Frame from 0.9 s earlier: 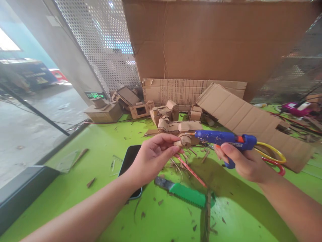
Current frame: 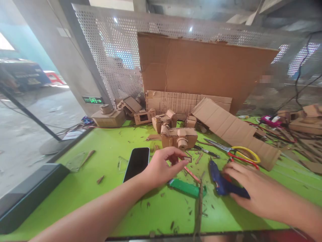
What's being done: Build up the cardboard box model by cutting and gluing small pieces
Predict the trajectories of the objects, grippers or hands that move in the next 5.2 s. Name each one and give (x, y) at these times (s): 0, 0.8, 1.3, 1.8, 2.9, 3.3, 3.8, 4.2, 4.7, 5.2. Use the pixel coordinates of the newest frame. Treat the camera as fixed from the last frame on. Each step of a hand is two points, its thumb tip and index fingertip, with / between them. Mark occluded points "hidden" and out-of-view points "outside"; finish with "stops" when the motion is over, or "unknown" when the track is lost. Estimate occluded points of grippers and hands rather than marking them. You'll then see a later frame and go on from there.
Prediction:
tiny cardboard piece: (187, 159) (183, 153) (169, 135) (158, 121) (166, 129) (166, 129) (167, 129) (167, 129) (166, 129) hidden
left hand: (189, 162)/(186, 159) (187, 157)/(187, 156) (188, 139)/(190, 139) (157, 123)/(160, 123) (166, 128)/(160, 140) (166, 128)/(161, 141) (167, 128)/(160, 142) (166, 128)/(160, 141) (165, 127)/(160, 141) (160, 123)/(158, 139)
right hand: (234, 185)/(224, 175) (189, 141)/(187, 139) (195, 131)/(193, 128) (194, 133)/(191, 128) (195, 132)/(193, 128) (196, 133)/(192, 129) (195, 133)/(194, 132) (196, 134)/(194, 131) (195, 134)/(195, 126) (191, 137)/(194, 124)

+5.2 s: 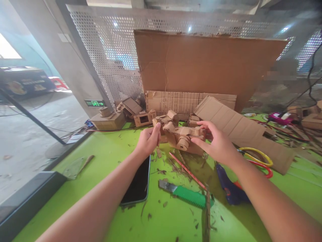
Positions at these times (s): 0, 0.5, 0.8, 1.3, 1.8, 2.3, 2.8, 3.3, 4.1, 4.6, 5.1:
cardboard camera model: (183, 138) (185, 137) (180, 139) (179, 139) (179, 136) (180, 138) (181, 140) (181, 142) (188, 140) (199, 130) (193, 136)
left hand: (161, 124)/(159, 142) (182, 149)/(177, 131) (183, 163)/(178, 129) (181, 154)/(179, 129) (174, 135)/(168, 126) (177, 146)/(171, 133) (176, 141)/(172, 132) (160, 151)/(159, 148) (157, 142)/(157, 142) (158, 138)/(159, 135) (168, 146)/(168, 149)
right hand: (194, 139)/(197, 125) (190, 143)/(194, 132) (191, 146)/(185, 140) (193, 145)/(189, 130) (193, 147)/(191, 133) (197, 142)/(192, 133) (199, 141)/(194, 136) (199, 137)/(194, 136) (205, 135)/(204, 135) (217, 126)/(216, 124) (207, 131)/(206, 128)

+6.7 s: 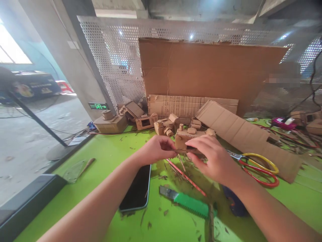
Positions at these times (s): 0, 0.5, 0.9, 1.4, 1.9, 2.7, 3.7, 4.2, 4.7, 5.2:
small rectangular cardboard strip: (180, 152) (182, 153) (180, 155) (181, 152) (182, 151) (184, 148) (184, 146) (184, 147) (185, 145) (186, 142)
left hand: (178, 155)/(174, 152) (182, 161)/(182, 155) (167, 150)/(168, 152) (181, 151)/(183, 154) (184, 158)/(187, 154) (184, 154)/(184, 151) (184, 148)/(183, 154) (184, 149)/(187, 145) (183, 142)/(186, 143) (183, 142)/(185, 144)
right hand: (192, 153)/(187, 147) (189, 157)/(182, 154) (189, 159)/(181, 157) (189, 153)/(186, 151) (190, 152)/(184, 148) (193, 147)/(187, 145) (191, 148)/(185, 145) (190, 150)/(184, 144) (191, 146)/(186, 142) (192, 144)/(187, 141)

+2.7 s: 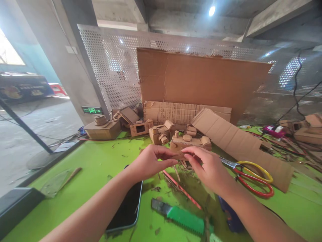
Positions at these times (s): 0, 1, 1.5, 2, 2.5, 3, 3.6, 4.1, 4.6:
small rectangular cardboard strip: (179, 156) (179, 154) (180, 155) (180, 153) (181, 150) (182, 152) (182, 149) (182, 150) (181, 152)
left hand: (179, 163)/(179, 160) (179, 157)/(178, 163) (179, 158)/(182, 153) (178, 150)/(181, 151) (178, 150)/(181, 152) (181, 157)/(182, 151) (180, 156)/(178, 152) (181, 155)/(180, 152) (179, 151)/(180, 153)

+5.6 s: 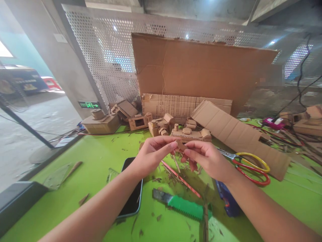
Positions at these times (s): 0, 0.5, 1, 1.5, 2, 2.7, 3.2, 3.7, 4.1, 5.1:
left hand: (179, 144)/(181, 141) (183, 149)/(182, 144) (181, 147)/(182, 141) (180, 145)/(181, 140) (179, 144)/(180, 138) (181, 147)/(180, 135) (182, 148)/(182, 139) (180, 150)/(184, 140) (182, 148)/(182, 143) (182, 149)/(181, 148)
right hand: (183, 150)/(180, 152) (184, 155)/(182, 152) (184, 152)/(182, 155) (184, 148)/(182, 158) (185, 149)/(184, 153) (184, 151)/(184, 143) (186, 148)/(189, 144) (187, 151)/(186, 145) (191, 152)/(188, 150) (187, 150)/(185, 147)

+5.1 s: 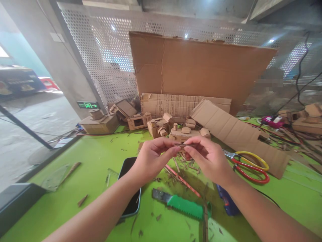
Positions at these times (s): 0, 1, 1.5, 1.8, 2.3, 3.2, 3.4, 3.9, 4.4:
small rectangular cardboard strip: (182, 146) (182, 146) (182, 146) (182, 147) (182, 148) (182, 152) (183, 153) (184, 154) (187, 157)
left hand: (181, 149)/(180, 147) (183, 150)/(183, 147) (182, 149)/(180, 150) (182, 149)/(180, 151) (182, 150)/(180, 154) (183, 149)/(176, 163) (182, 149)/(175, 163) (184, 154)/(176, 167) (185, 159)/(177, 171)
right hand: (186, 149)/(184, 147) (186, 150)/(185, 146) (186, 150)/(184, 148) (186, 150)/(184, 149) (184, 151)/(184, 154) (183, 153)/(189, 167) (185, 152)/(196, 169) (183, 159)/(195, 170) (183, 163)/(197, 171)

